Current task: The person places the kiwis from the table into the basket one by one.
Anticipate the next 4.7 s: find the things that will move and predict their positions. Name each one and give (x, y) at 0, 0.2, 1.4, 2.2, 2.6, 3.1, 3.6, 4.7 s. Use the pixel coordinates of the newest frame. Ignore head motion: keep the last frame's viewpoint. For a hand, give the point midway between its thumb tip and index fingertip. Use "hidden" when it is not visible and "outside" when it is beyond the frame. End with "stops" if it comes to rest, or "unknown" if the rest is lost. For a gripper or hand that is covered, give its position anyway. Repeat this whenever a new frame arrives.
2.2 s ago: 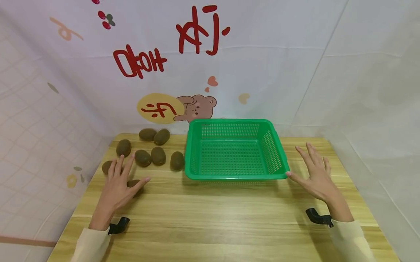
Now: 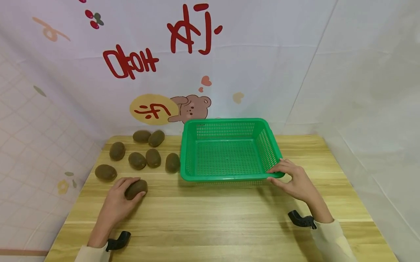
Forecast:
brown kiwi: (136, 189) (138, 185) (157, 164) (172, 158) (180, 157) (193, 156) (201, 160) (201, 160)
left hand: (141, 187) (143, 183) (162, 163) (179, 156) (187, 155) (200, 156) (203, 155) (187, 151)

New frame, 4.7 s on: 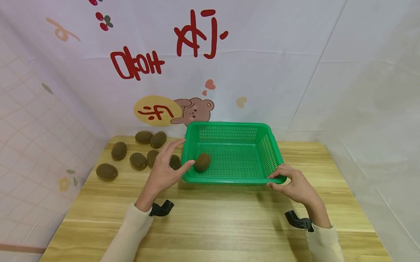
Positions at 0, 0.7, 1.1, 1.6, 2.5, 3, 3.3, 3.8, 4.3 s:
left hand: (190, 152) (169, 150) (154, 150) (139, 151) (116, 155) (109, 161) (108, 163) (110, 167) (113, 166)

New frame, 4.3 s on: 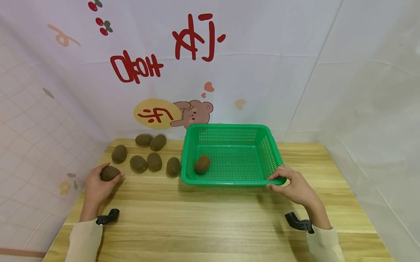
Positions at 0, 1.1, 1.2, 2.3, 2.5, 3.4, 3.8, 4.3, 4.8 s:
brown kiwi: (110, 174) (127, 165) (129, 164) (149, 156) (155, 154) (170, 147) (178, 145) (187, 139) (196, 136)
left hand: (113, 169) (132, 161) (134, 161) (156, 154) (162, 152) (178, 145) (185, 142) (194, 136) (203, 133)

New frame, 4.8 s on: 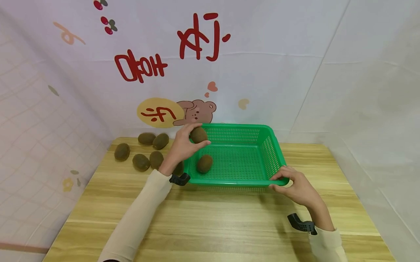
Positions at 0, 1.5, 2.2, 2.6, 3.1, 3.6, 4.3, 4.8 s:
brown kiwi: (199, 136) (204, 145) stops
left hand: (206, 133) (189, 134) (165, 133) (152, 132) (135, 133) (125, 137) (120, 147) (121, 148)

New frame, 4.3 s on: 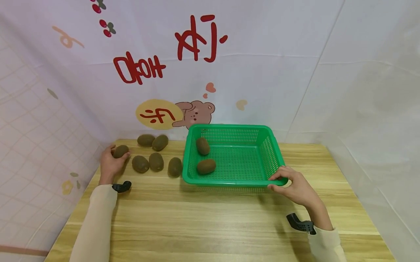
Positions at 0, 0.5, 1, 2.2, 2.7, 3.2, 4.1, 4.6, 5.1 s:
brown kiwi: (120, 151) (120, 151) (122, 150) (140, 144) (148, 143) (158, 141) (178, 136) (192, 137) (202, 147)
left hand: (120, 148) (120, 149) (122, 147) (140, 141) (150, 140) (161, 138) (181, 134) (195, 135) (201, 138)

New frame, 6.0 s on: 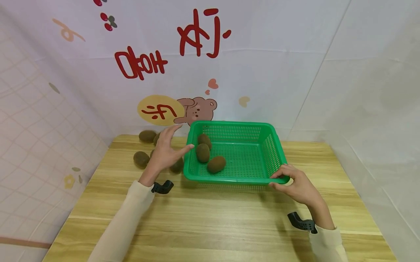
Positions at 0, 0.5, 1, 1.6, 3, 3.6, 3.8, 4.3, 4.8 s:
brown kiwi: (142, 159) (142, 159) (142, 159) (142, 159) (141, 160) (143, 156) (145, 154) (152, 150) (160, 146)
left hand: (188, 135) (169, 136) (155, 140) (145, 147) (141, 156) (143, 152) (145, 150) (153, 146) (163, 143)

